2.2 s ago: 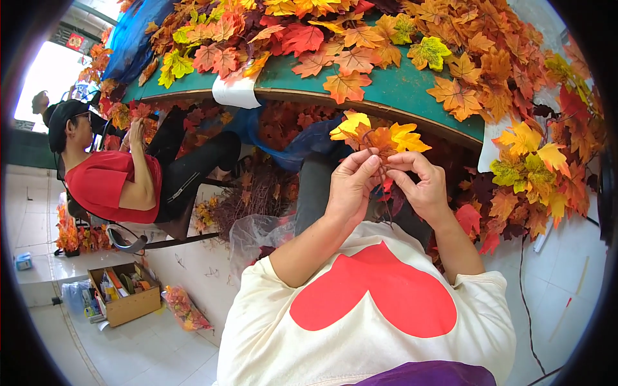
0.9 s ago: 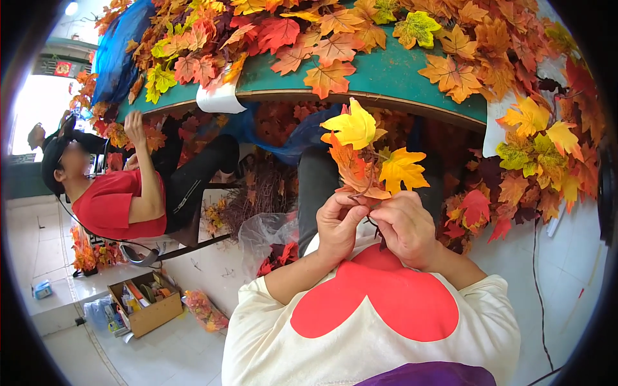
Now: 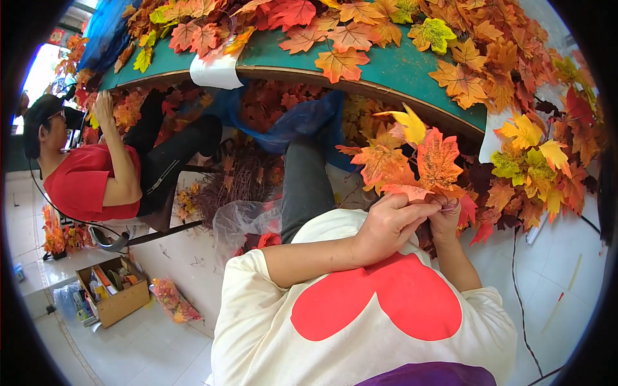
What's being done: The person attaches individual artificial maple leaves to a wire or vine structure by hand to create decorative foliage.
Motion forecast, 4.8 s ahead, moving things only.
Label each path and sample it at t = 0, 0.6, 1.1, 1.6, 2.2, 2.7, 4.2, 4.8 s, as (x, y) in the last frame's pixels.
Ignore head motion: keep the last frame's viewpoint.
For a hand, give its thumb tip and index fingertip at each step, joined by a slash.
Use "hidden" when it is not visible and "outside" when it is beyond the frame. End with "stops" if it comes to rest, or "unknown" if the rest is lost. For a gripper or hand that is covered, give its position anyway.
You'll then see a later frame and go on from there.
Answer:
artificial maple leaf sprig on brown stem: (410, 166) (425, 172) (428, 178) (403, 149) (385, 123) (386, 122) (382, 119) (387, 120)
left hand: (421, 218)/(435, 205) (415, 226)/(437, 212) (413, 227)/(434, 216) (399, 177)/(405, 170) (376, 148)/(386, 141) (373, 141)/(387, 134) (371, 135)/(381, 129) (377, 137)/(387, 130)
right hand: (424, 207)/(432, 205) (426, 204)/(431, 196) (425, 208)/(432, 197) (416, 160)/(419, 155) (394, 129)/(397, 122) (397, 124)/(399, 118) (438, 30)/(441, 21) (430, 14)/(433, 14)

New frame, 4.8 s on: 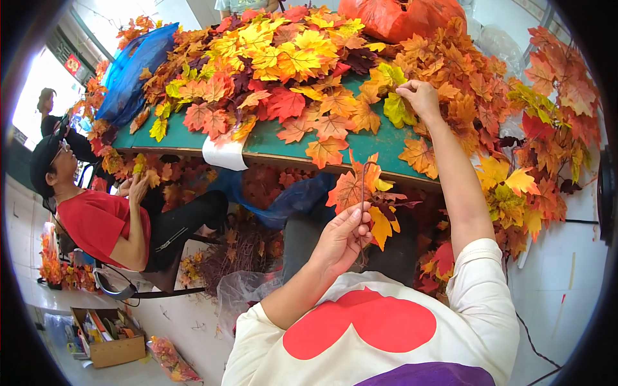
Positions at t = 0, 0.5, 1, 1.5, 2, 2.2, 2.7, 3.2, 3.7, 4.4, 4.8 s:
artificial maple leaf sprig on brown stem: (365, 195) (368, 198) (367, 198) (359, 194) (349, 197) (347, 195) (349, 189) (349, 189) (356, 190) (364, 188) (371, 192)
yellow-green maple leaf: (398, 109) (388, 112) (402, 102) (403, 192) (385, 254) (386, 255) (385, 253) (383, 256) (385, 255) (406, 238) (422, 221)
left hand: (357, 210)/(366, 203) (361, 213)/(369, 206) (360, 213)/(368, 206) (358, 206)/(365, 200) (370, 220)/(372, 215) (373, 224)/(375, 219) (377, 225)/(376, 221) (378, 228)/(376, 224) (382, 227)/(381, 223) (370, 216)/(380, 205) (379, 231)/(388, 224)
right hand: (399, 90)/(402, 89) (393, 90)/(400, 91) (406, 80)/(411, 84) (413, 188)/(420, 193) (386, 236)/(392, 231) (387, 236)/(393, 232) (389, 232)/(394, 230) (389, 234)/(393, 233) (390, 232)/(394, 229) (399, 208)/(399, 210) (408, 194)/(406, 197)

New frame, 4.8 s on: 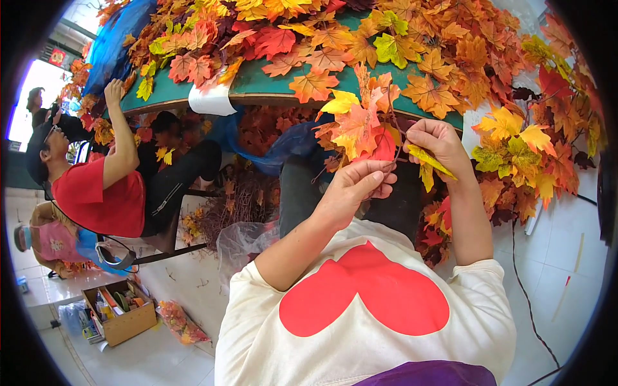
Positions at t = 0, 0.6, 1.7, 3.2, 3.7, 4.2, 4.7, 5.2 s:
artificial maple leaf sprig on brown stem: (369, 127) (380, 123) (360, 110) (345, 131) (346, 131) (350, 127) (348, 137) (315, 134)
yellow-green maple leaf: (428, 164) (423, 174) (385, 99) (374, 112) (374, 112) (383, 114) (380, 123) (337, 118)
salmon-orange maple leaf: hidden hidden (497, 26) (391, 189) (391, 190) (393, 192) (391, 191) (373, 170)
left hand: (379, 172)/(390, 165) (374, 184)/(380, 176) (350, 149)/(352, 135) (371, 164)/(371, 155) (371, 164)/(370, 157) (379, 169)/(378, 162) (373, 177)/(375, 165) (355, 173)/(354, 162)
right hand: (411, 132)/(409, 135) (417, 130)/(415, 133) (507, 44)/(508, 44) (386, 173)/(393, 171) (386, 173)/(395, 173) (388, 174)/(395, 173) (383, 169)/(389, 165) (357, 154)/(356, 146)

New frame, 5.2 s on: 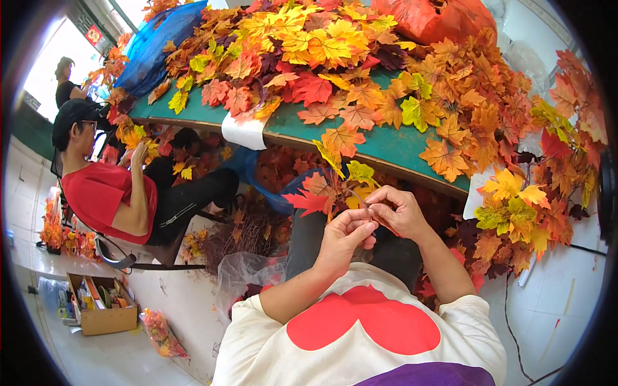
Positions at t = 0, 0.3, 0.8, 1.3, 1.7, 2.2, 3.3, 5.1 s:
artificial maple leaf sprig on brown stem: (340, 185) (350, 182) (351, 181) (347, 177) (349, 179) (348, 179) (352, 184) (361, 183)
salmon-orange maple leaf: (386, 224) (391, 191) (391, 188) (388, 187) (391, 189) (388, 189) (385, 188) (378, 170)
dark purple maple leaf: hidden hidden hidden hidden hidden hidden (383, 55) (389, 249)
left hand: (371, 224)/(371, 215) (364, 215)/(365, 207) (368, 219)/(372, 212) (363, 218)/(368, 210) (367, 219)/(371, 213) (365, 219)/(370, 213) (365, 220)/(368, 212) (380, 206)/(379, 200)
right hand: (374, 208)/(375, 201) (400, 172)/(404, 165) (369, 72)/(371, 70) (330, 80)/(329, 69) (335, 76)/(334, 68) (341, 74)/(343, 71) (392, 26)/(390, 27) (395, 222)/(403, 212)

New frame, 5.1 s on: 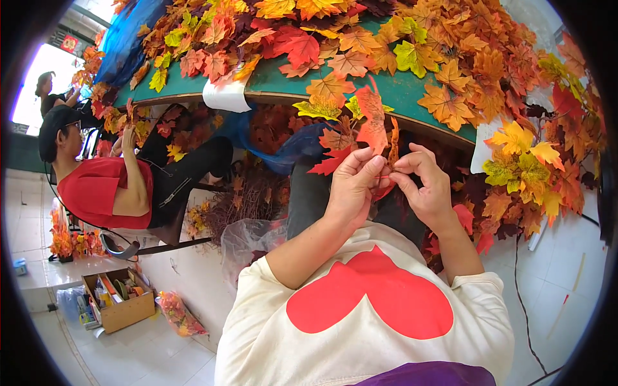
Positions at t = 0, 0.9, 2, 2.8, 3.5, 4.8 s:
artificial maple leaf sprig on brown stem: (353, 133) (367, 137) (372, 141) (364, 145) (367, 159) (369, 159)
yellow-green maple leaf: hidden (382, 108) (388, 114) (387, 125) (378, 129) (371, 127)
salmon-orange maple leaf: (372, 118) (405, 139) (405, 162) (362, 152) (355, 161) (353, 154)
dark purple maple leaf: (390, 207) hidden hidden hidden (429, 182) (420, 171)
left hand: (377, 158)/(376, 151) (389, 169)/(390, 164) (389, 176)/(388, 173) (380, 190)/(381, 188) (377, 205)/(383, 200) (374, 199)/(380, 195)
right hand: (395, 175)/(403, 163) (398, 183)/(404, 171) (396, 187)/(405, 180) (392, 183)/(396, 175) (362, 23)/(367, 19) (391, 6)/(384, 0)

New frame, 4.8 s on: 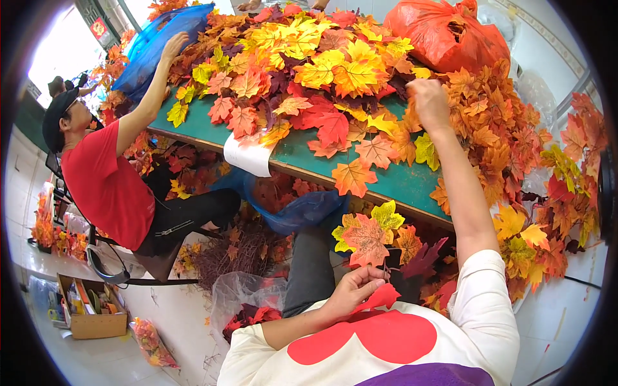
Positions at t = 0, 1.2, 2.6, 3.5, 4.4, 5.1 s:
artificial maple leaf sprig on brown stem: (380, 245) (377, 245) (371, 242) (370, 224) (374, 227) (374, 228)
salmon-orange maple leaf: (366, 239) (363, 241) (350, 235) (363, 219) (390, 203) (387, 203)
dark purple maple leaf: (424, 259) (422, 255) (408, 236) (424, 212) (342, 227) (341, 236)
small pale orange maple leaf: hidden hidden (431, 186) (410, 307) (397, 286) (395, 287)
left hand: (381, 281)/(386, 277) (380, 280)/(386, 277) (373, 269)/(378, 264) (390, 254)/(391, 242) (379, 253)/(382, 245) (380, 256)/(383, 248)
right hand: (418, 93)/(412, 86) (395, 113)/(394, 108) (439, 190)/(441, 179) (410, 282)/(409, 278) (394, 266)/(392, 258) (393, 268)/(392, 260)

